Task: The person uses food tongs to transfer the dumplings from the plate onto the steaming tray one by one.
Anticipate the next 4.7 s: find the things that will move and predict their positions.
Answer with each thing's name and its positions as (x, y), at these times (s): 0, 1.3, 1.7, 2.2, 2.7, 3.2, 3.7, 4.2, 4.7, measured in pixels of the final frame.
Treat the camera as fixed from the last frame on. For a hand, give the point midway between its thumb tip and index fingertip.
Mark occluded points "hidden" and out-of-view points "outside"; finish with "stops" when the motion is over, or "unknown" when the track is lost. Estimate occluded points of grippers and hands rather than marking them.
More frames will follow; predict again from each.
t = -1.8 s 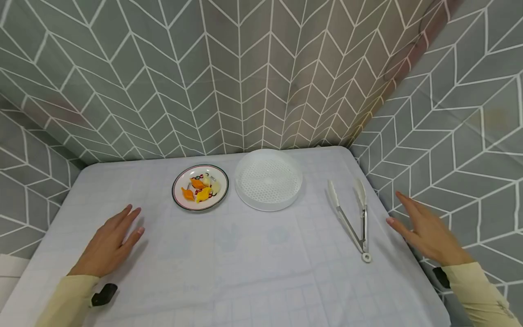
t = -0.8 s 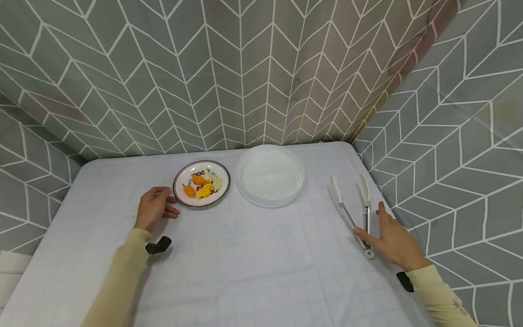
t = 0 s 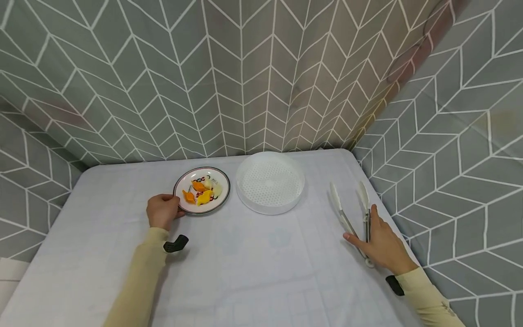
metal tongs with white tips: (355, 223) (356, 223) (355, 221) (357, 212) (325, 179) (276, 168) (239, 183) (236, 186) (233, 186)
right hand: (362, 222) (359, 240) (361, 237) (361, 226) (331, 189) (282, 180) (248, 195) (245, 196) (241, 195)

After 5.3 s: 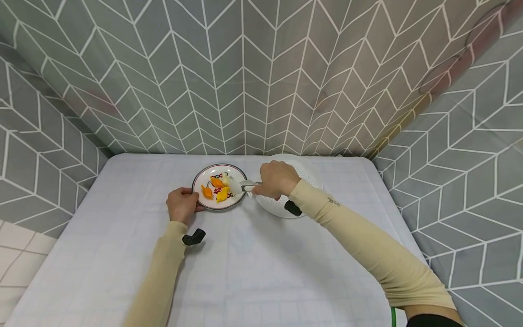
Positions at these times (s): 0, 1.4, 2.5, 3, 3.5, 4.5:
metal tongs with white tips: (253, 185) (263, 178) (287, 177) (286, 183) (286, 185) (285, 174)
pale cream dumpling: (233, 188) (243, 183) (268, 181) (269, 187) stops
right hand: (258, 194) (271, 186) (298, 184) (296, 188) (295, 192) (297, 183)

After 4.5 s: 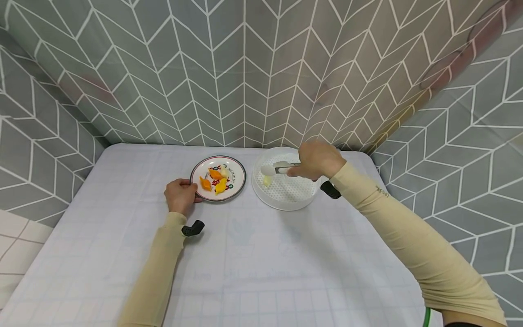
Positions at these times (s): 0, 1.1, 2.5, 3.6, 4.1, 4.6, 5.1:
metal tongs with white tips: (285, 167) (249, 166) (241, 168) (243, 166) (236, 167) (236, 168) (249, 162)
pale cream dumpling: (224, 172) (224, 172) (224, 172) (223, 172) (221, 173) (221, 173) (231, 164)
right hand: (297, 176) (257, 173) (246, 176) (249, 173) (243, 175) (242, 173) (256, 167)

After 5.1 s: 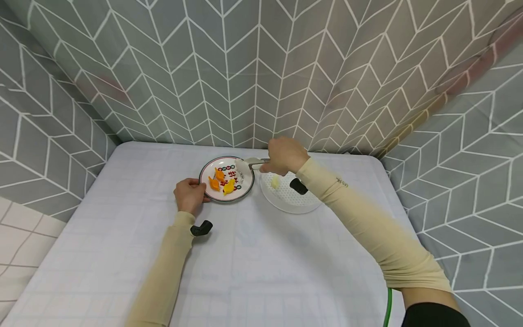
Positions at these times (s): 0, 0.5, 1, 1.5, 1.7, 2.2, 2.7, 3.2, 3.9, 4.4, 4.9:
metal tongs with white tips: (260, 163) (286, 159) (297, 163) (298, 169) (297, 169) (297, 169) (298, 161) (277, 162) (246, 176) (243, 178) (242, 179)
pale cream dumpling: (241, 165) (266, 161) (278, 166) (280, 172) stops
right hand: (266, 170) (294, 164) (307, 170) (307, 174) (306, 175) (307, 176) (308, 169) (289, 171) (257, 179) (251, 181) (251, 183)

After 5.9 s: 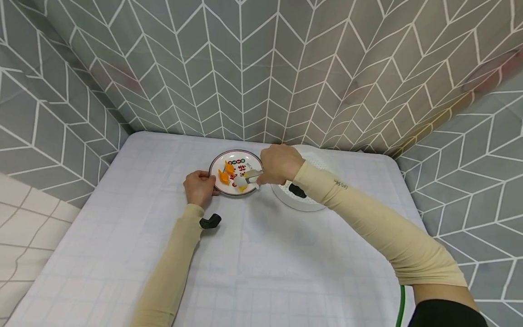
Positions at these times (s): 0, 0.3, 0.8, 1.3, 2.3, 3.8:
metal tongs with white tips: (256, 176) (258, 176) (257, 178) (270, 167) (321, 152) (318, 167)
yellow dumpling: (241, 186) (242, 187) (243, 182) (256, 169) (303, 157) (306, 171)
right hand: (263, 181) (265, 180) (264, 182) (278, 171) (331, 157) (330, 168)

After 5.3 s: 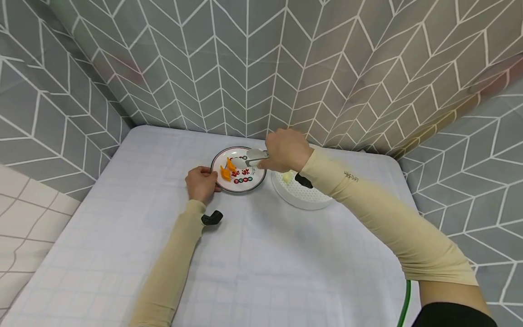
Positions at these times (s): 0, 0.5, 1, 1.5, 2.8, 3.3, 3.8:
metal tongs with white tips: (257, 159) (251, 160) (247, 163) (248, 164) (302, 155) (328, 175) (323, 182)
orange dumpling: (230, 165) (230, 165) (231, 164) (231, 163) (278, 152) (303, 170) (299, 178)
right hand: (266, 164) (257, 166) (253, 168) (252, 170) (311, 164) (338, 186) (333, 192)

